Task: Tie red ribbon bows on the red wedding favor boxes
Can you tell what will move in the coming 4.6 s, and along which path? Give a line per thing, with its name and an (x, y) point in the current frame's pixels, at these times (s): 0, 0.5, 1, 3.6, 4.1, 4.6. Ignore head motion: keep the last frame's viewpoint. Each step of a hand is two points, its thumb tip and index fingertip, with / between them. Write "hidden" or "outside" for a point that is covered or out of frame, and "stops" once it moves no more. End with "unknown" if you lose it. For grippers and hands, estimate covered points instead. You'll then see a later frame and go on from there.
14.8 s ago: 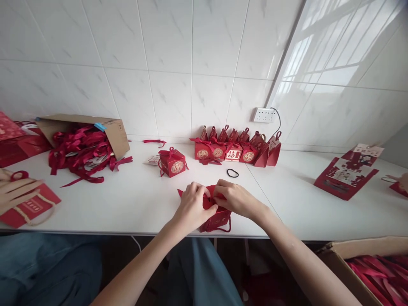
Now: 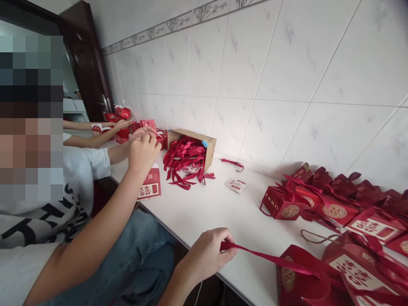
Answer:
red satin ribbon: (300, 268) (254, 254) (300, 260) (307, 265) (313, 263) (311, 264)
left hand: (230, 232)/(232, 227) (199, 208)/(202, 206) (242, 210)/(241, 208) (277, 256)/(270, 249) (281, 240)/(269, 248) (263, 230)/(263, 234)

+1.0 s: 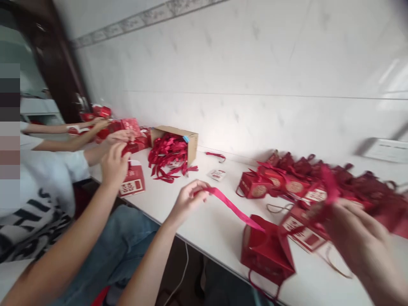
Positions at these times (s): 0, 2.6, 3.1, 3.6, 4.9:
red satin ribbon: (255, 225) (264, 230) (266, 227) (266, 229) (257, 225)
left hand: (208, 192)/(208, 191) (236, 224)/(233, 221) (240, 212)/(231, 219) (231, 207)/(231, 211) (252, 217)/(241, 222)

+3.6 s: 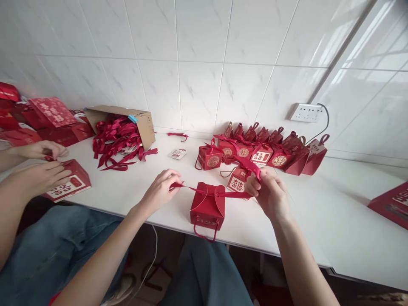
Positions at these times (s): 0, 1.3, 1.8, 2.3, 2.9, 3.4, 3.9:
red satin ribbon: (210, 194) (206, 193) (193, 200) (193, 200) (193, 200) (208, 197) (193, 198)
left hand: (177, 184)/(179, 187) (194, 188)/(186, 194) unknown
right hand: (261, 170)/(261, 183) (228, 190)/(225, 193) unknown

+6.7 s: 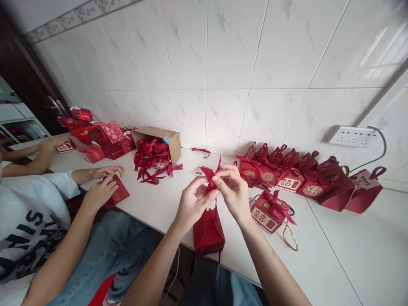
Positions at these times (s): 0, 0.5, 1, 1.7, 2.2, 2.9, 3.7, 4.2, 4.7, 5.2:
red satin ribbon: (212, 179) (209, 186) (208, 192) (213, 196) (207, 213) (209, 226) (210, 224) (209, 228) (209, 226) (210, 218)
left hand: (220, 191)/(215, 188) (209, 185)/(209, 190) (211, 188)/(210, 191) (208, 200)/(212, 200) (172, 210)/(170, 213) (165, 227)/(158, 214) (196, 224)/(187, 234) (194, 226)/(183, 235) (192, 223)/(183, 234) (208, 221)/(210, 221)
right hand: (213, 176)/(214, 179) (218, 179)/(218, 186) (224, 194)/(215, 191) (216, 197)/(209, 196) (247, 202)/(256, 191) (256, 224)/(262, 216) (225, 216)/(228, 227) (229, 223)/(234, 231) (223, 222)/(225, 230) (212, 216)/(211, 221)

